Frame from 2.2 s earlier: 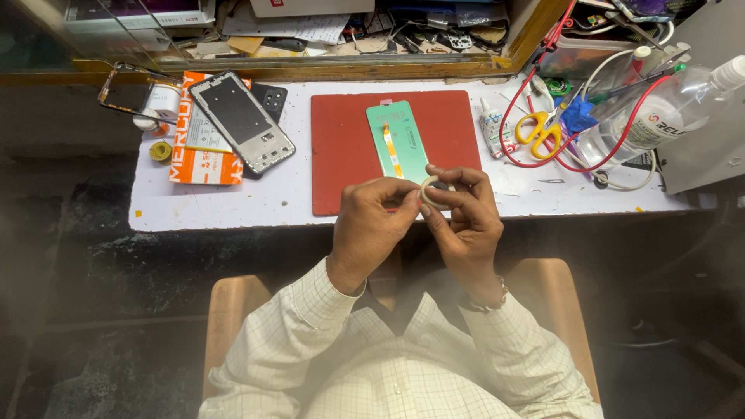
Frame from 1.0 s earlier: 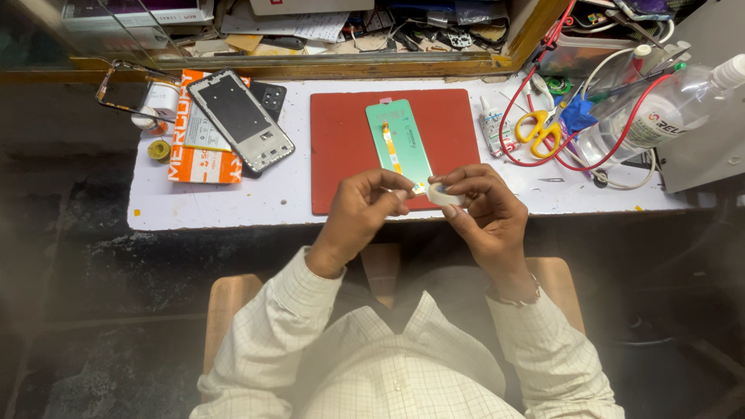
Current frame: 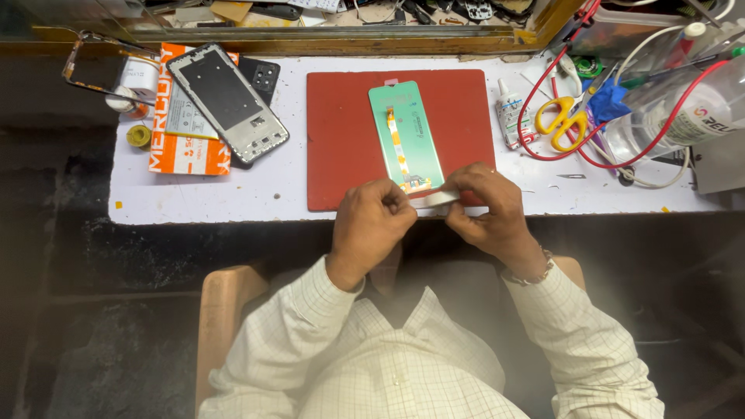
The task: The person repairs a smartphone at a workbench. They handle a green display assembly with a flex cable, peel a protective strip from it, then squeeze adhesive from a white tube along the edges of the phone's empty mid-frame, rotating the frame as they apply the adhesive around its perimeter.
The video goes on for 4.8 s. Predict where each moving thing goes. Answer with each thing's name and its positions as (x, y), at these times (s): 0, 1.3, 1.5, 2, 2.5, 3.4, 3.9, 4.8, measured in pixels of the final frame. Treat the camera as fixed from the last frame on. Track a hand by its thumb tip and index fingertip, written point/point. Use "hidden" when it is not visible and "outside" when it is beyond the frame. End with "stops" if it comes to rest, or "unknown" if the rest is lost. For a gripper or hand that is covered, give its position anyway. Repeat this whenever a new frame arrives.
white tape roll: (443, 197) (455, 204) (461, 200) (453, 198) (436, 178) (424, 143) (440, 159) (432, 148)
yellow-handled scissors: (567, 115) (567, 115) (567, 115) (567, 115) (556, 100) (461, 260) (460, 242) (569, 123)
left hand: (407, 208)/(399, 210) (394, 226)/(392, 226) (408, 224)/(420, 205) (398, 230)/(399, 226) (388, 223)/(389, 219) (369, 191)/(372, 189) (377, 210)/(382, 210) (381, 174)/(389, 176)
right hand: (460, 200)/(455, 185) (460, 207)/(460, 193) (468, 203)/(466, 188) (477, 202)/(476, 173) (534, 107)/(569, 113) (508, 288)/(453, 268) (490, 266)/(454, 253) (563, 149)/(593, 147)

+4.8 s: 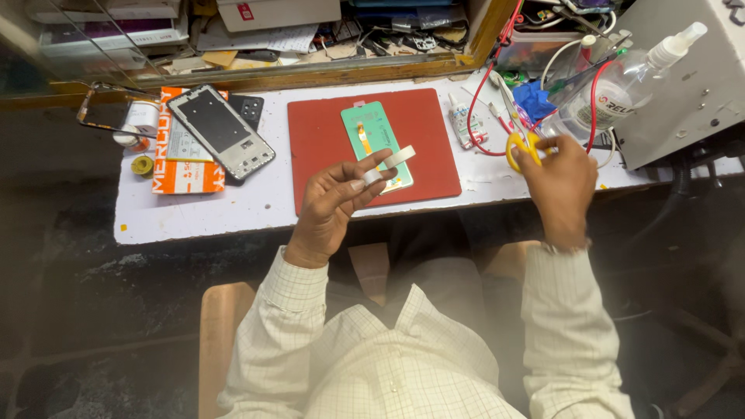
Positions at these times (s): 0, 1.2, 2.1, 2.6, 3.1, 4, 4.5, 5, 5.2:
white tape roll: (400, 156) outside hidden hidden hidden hidden hidden hidden hidden
cut strip of white tape: (380, 176) (382, 184) (408, 213) (435, 222) (453, 247) (459, 239) (441, 281) (435, 264) (434, 264)
green display assembly with flex cable: (374, 141) (374, 141) (374, 141) (374, 141) (378, 148) (406, 209) (421, 297) stops
left hand: (359, 183)/(366, 184) (370, 191)/(378, 186) (387, 219)/(391, 215) (360, 102)/(352, 93) (371, 99)/(353, 94) (351, 231)/(345, 217) (405, 273)/(408, 259) (418, 249)/(432, 257) (424, 254)/(430, 261)
right hand: (517, 153)/(543, 149) (731, 70)/(741, 65) (435, 207)/(429, 210) (457, 228)/(453, 225) (471, 252)/(468, 249) (477, 248)/(455, 214) (456, 283)/(437, 270) (450, 267)/(447, 263) (451, 264)/(449, 264)

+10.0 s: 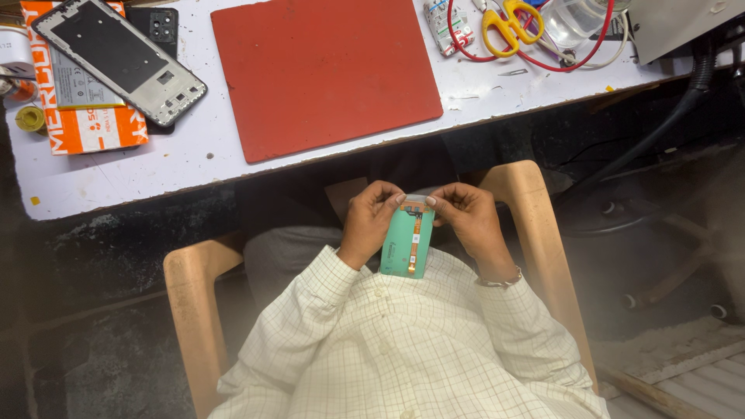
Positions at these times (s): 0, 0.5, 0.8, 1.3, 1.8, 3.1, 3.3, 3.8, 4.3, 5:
cut strip of white tape: (416, 199) (414, 204) (412, 206) (411, 211) (418, 212) (408, 215) (409, 216) (413, 216) (414, 218) hidden
green display assembly with flex cable: (406, 240) (405, 243) (405, 243) (404, 243) (405, 245) (404, 245) (404, 246) (404, 245) (403, 246) (443, 196)
left hand: (401, 194)/(403, 196) (402, 198)/(403, 201) (402, 196)/(405, 200) (394, 196)/(416, 203) (409, 201)/(412, 214) (412, 214)/(404, 210) (412, 214)/(406, 211) (410, 215)/(407, 210) (407, 213)/(408, 211) (361, 196)/(375, 183)
right hand: (429, 198)/(428, 197) (426, 204)/(426, 204) (426, 205)/(424, 204) (425, 209)/(422, 207) (427, 218)/(424, 205) (430, 219)/(423, 214) (432, 219)/(426, 215) (436, 217)/(430, 215) (420, 223)/(416, 216) (502, 166)/(492, 158)

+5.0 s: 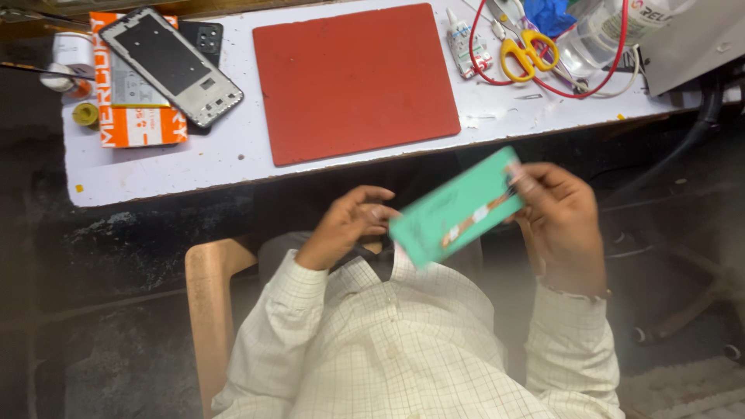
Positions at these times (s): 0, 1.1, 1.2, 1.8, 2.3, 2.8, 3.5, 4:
green display assembly with flex cable: (458, 207) (381, 56) stops
white adhesive tube: (468, 49) (468, 49) (468, 49) (468, 49) (485, 36) (428, 175) (412, 184) (455, 173)
small white tube cap: (453, 17) (453, 17) (453, 17) (453, 17) (462, 12) (429, 71) (368, 183) (244, 29)
left hand: (376, 206)/(389, 195) (195, 84)/(176, 77) (220, 95)/(213, 92) (318, 184)/(321, 171) (354, 189)/(357, 174) (402, 182)/(402, 161) (386, 178)/(366, 182) (253, 16)/(231, 3)
right hand: (515, 184)/(505, 177) (435, 123)/(435, 98) (459, 122)/(453, 106) (476, 59)/(488, 38) (487, 51)/(501, 24) (445, 164)/(443, 153) (417, 189)/(417, 171) (458, 178)/(461, 163)

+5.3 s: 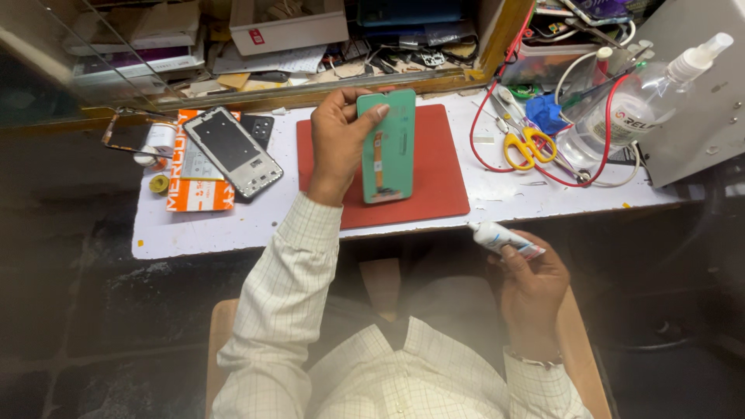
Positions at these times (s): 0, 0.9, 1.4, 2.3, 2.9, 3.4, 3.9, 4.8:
green display assembly with flex cable: (388, 147) (369, 155) (373, 161) (386, 150) (327, 158) stops
white adhesive tube: (506, 241) (453, 146) (442, 144) (468, 167) (437, 180) hidden hidden (479, 158)
black and silver phone mid-frame: (233, 151) (233, 151) (233, 151) (233, 151) (233, 151) (238, 152) (238, 153) (407, 170)
left hand: (383, 105)/(374, 93) (371, 121)/(364, 127) (382, 135)/(374, 140) (384, 100)/(380, 91) (312, 104)/(282, 96) (238, 121)/(171, 111) (231, 106)/(195, 95) (399, 137)/(397, 133)
right hand: (506, 248)/(513, 231) (453, 156)/(471, 137) (440, 150)/(456, 131) (473, 174)/(479, 160) (444, 186)/(446, 175) (325, 411)/(307, 405) unknown

